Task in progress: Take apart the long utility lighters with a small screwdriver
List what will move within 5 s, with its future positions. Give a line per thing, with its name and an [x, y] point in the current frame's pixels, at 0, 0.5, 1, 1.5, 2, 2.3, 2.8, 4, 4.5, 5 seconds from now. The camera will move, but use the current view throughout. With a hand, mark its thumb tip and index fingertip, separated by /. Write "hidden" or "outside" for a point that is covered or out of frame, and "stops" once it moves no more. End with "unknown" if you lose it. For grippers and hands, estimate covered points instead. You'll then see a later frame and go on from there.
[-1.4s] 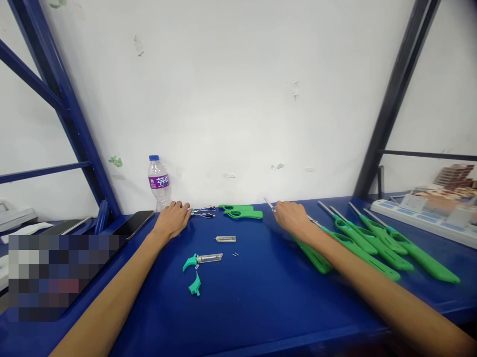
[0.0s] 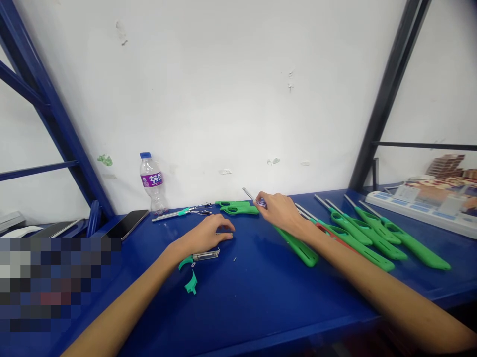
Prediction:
green utility lighter: [292, 241] [292, 241] [292, 242] [291, 242] [291, 244] [290, 243] [277, 249] [233, 216] stops
small screwdriver: [262, 203] [262, 204] [261, 205] [260, 205] [260, 207] [259, 206] [252, 217] [273, 188] [274, 198] [276, 198]
teal plastic trigger: [192, 285] [192, 285] [192, 285] [192, 285] [194, 269] [195, 261] hidden [194, 259] stops
clear fuel tank: [224, 235] [220, 237] [212, 239] [199, 244] stops
clear fuel tank: [206, 255] [206, 255] [206, 257] [200, 247] stops
tiny loose screws: [235, 259] [235, 259] [227, 258] [218, 253] [210, 248] stops
left hand: [233, 235]/[236, 233] [239, 243]/[237, 243] [232, 260]/[229, 257] [218, 249]/[217, 248] [203, 298]/[197, 297] [210, 259]/[200, 267] [244, 240]/[255, 234] [211, 209]/[218, 210] [208, 213]/[212, 217] [209, 213]/[211, 216]
right hand: [258, 203]/[260, 203] [257, 204]/[259, 204] [256, 205]/[258, 205] [256, 206]/[257, 206] [255, 206]/[257, 207] [256, 207]/[255, 207] [241, 222]/[238, 225] [270, 175]/[272, 197] [276, 183]/[284, 198] [278, 184]/[286, 199]

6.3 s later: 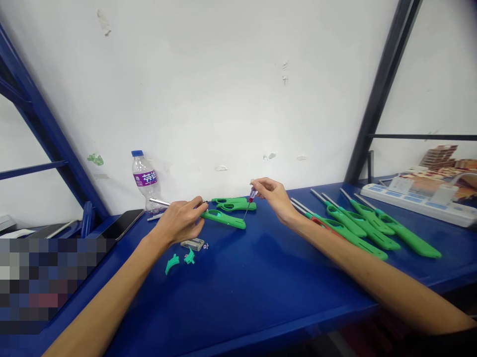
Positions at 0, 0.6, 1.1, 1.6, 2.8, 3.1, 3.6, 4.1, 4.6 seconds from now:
left hand: [200, 215]/[203, 213] [196, 220]/[202, 218] [198, 221]/[204, 218] [198, 221]/[205, 217] [199, 221]/[205, 219] [199, 222]/[205, 220] [200, 223]/[204, 223] stops

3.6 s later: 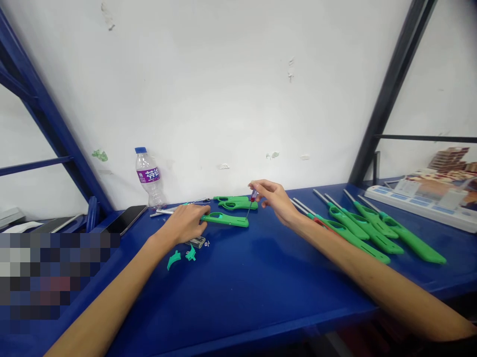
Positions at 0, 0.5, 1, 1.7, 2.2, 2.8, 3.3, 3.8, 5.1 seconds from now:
right hand: [253, 183]/[249, 188] [252, 184]/[250, 187] [254, 182]/[250, 187] [253, 183]/[245, 183] [253, 183]/[248, 188] [258, 185]/[251, 191] [244, 198]/[246, 196] [250, 196]/[246, 184] [252, 193]/[246, 180]

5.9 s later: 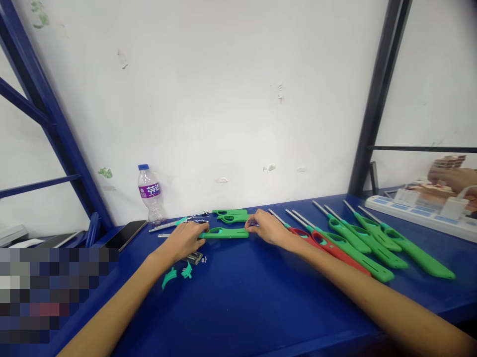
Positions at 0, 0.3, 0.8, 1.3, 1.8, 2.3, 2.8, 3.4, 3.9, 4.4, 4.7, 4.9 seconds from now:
green utility lighter: [215, 233] [217, 234] [216, 233] [214, 234] [215, 234] [216, 231] [217, 224] [218, 224] [217, 223] [217, 224] [221, 229] [221, 232]
small screwdriver: [253, 223] [254, 223] [254, 218] [234, 243] [226, 269] [280, 239] hidden hidden hidden [252, 216] [257, 219] [261, 222]
tiny screw: hidden hidden hidden [224, 254] [214, 281] [212, 277] [209, 273] stops
left hand: [200, 238]/[204, 238] [200, 238]/[205, 238] [201, 236]/[204, 238] [201, 238]/[205, 237] [201, 239]/[207, 235] [209, 235]/[206, 235] [213, 229]/[211, 226] [216, 228]/[213, 233] [213, 230]/[201, 241] [209, 228]/[209, 226] [211, 233]/[214, 226] [213, 234]/[216, 230]
right hand: [249, 229]/[247, 229] [248, 229]/[248, 230] [246, 222]/[247, 226] [223, 248]/[224, 255] [214, 273]/[217, 284] [234, 229]/[234, 221] [236, 215]/[244, 224] [241, 213]/[243, 216] [239, 207]/[244, 214] [238, 214]/[235, 217] [236, 230]/[236, 228] [232, 236]/[232, 233]

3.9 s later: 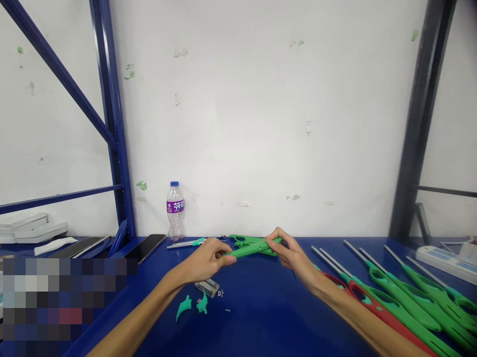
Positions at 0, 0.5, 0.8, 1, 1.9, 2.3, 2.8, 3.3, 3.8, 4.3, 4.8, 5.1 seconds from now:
green utility lighter: [242, 251] [240, 251] [242, 258] [242, 262] [248, 267] [249, 267] [250, 270] [249, 270] [250, 272] [247, 267] [250, 274] [251, 273]
small screwdriver: hidden [280, 249] [285, 254] [289, 257] [307, 273] [305, 271] [304, 271] [302, 270] [302, 271] [301, 270] [306, 272] [319, 265]
green lighter casing half: hidden hidden hidden hidden hidden hidden hidden hidden hidden hidden [270, 266] [276, 257]
left hand: [238, 259]/[224, 269] [231, 255]/[230, 252] [231, 260]/[235, 253] [234, 262]/[237, 258] [238, 264]/[241, 260] [239, 263]/[242, 260] [240, 263]/[243, 262] [241, 266]/[243, 266] [242, 269]/[245, 269] [242, 265]/[244, 263] [242, 268]/[243, 266] [237, 263]/[238, 264]
right hand: [267, 238]/[271, 246] [265, 245]/[259, 247] [260, 263]/[258, 259] [256, 269]/[254, 265] [249, 282]/[256, 265] [247, 281]/[257, 271] [245, 284]/[259, 274] [249, 277]/[257, 274] [248, 280]/[257, 275] [249, 273]/[256, 272] [254, 260]/[258, 263] [262, 253]/[268, 256]

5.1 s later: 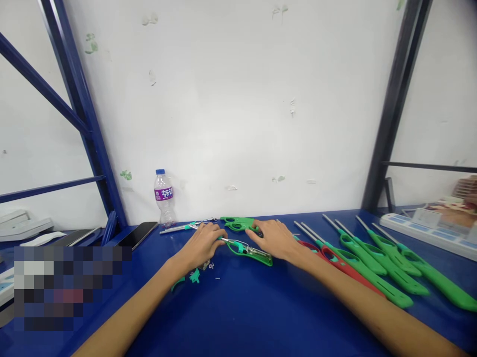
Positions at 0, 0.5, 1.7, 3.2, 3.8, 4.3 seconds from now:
small screwdriver: [296, 235] [288, 236] [283, 236] stops
green lighter casing half: [256, 230] [246, 226] stops
clear fuel tank: [259, 253] hidden [249, 249] [245, 246] [246, 238] [243, 241]
left hand: [225, 241]/[227, 241] [220, 239]/[223, 239] [216, 242]/[219, 243] [221, 242]/[236, 244] [229, 240]/[235, 235] [232, 240]/[236, 242]
right hand: [247, 230]/[253, 232] [245, 240]/[245, 239] [250, 248]/[242, 247] [240, 247]/[243, 250] [244, 238]/[239, 236] [242, 243]/[236, 239]

